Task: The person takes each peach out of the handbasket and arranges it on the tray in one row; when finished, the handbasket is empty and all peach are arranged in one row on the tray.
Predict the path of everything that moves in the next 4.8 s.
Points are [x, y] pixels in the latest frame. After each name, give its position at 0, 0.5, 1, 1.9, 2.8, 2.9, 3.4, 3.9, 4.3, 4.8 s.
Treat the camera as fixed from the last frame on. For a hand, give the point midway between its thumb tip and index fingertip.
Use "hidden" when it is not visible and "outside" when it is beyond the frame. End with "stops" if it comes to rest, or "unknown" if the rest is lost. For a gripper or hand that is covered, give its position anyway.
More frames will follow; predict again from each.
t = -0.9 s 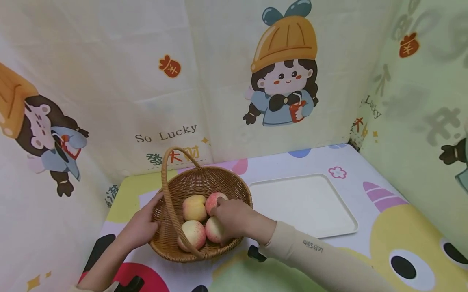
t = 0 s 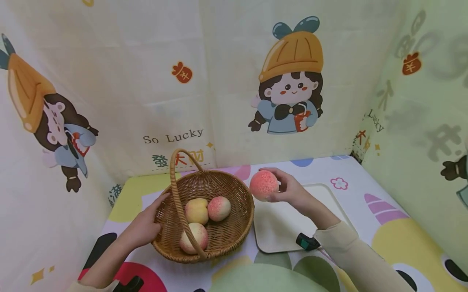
pink and cream peach: [264, 186] [270, 203] [266, 208] [258, 207] stops
pink and pale green peach: [219, 208] [219, 208] [219, 208] [219, 208] [217, 209] [217, 209] [216, 224] [216, 227] [218, 230] [223, 201]
right hand: [262, 187] [270, 205] [266, 210] [232, 184] [214, 199] [214, 204] [217, 223] [216, 229] [217, 232] [220, 203]

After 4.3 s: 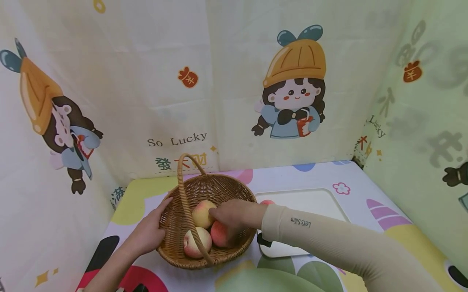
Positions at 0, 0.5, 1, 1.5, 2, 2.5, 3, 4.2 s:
pink and pale green peach: [222, 233] [228, 204] [271, 185] [290, 207] [292, 208] [287, 211] stops
yellow peach: [204, 213] [204, 213] [204, 213] [204, 213] [204, 213] [204, 213] [204, 213] [216, 211]
right hand: [221, 235] [225, 206] [268, 185] [290, 207] [292, 211] [280, 204] [234, 183] [218, 215]

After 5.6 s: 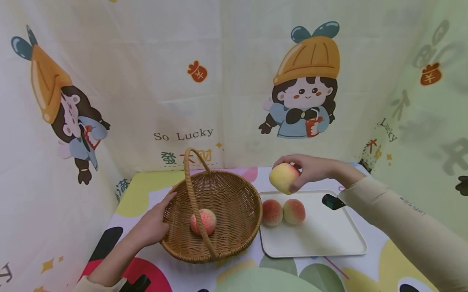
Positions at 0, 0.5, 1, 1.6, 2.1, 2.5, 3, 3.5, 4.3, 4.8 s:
yellow peach: [284, 178] [319, 205] [317, 211] stops
cream peach with red blush: [203, 222] [203, 222] [203, 222] [203, 222] [203, 222] [203, 222] [202, 221] [200, 223] [218, 203] [247, 179]
right hand: [283, 182] [321, 210] [319, 217] [314, 213] [256, 179] [222, 187] [206, 214] [210, 227] [220, 206] [246, 182]

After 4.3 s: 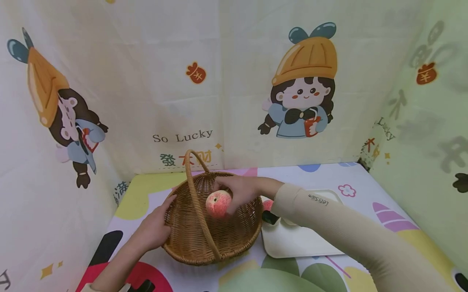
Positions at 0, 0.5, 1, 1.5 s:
cream peach with red blush: [219, 204] [247, 179] [312, 180] [340, 208]
right hand: [220, 207] [246, 182] [311, 185] [347, 210]

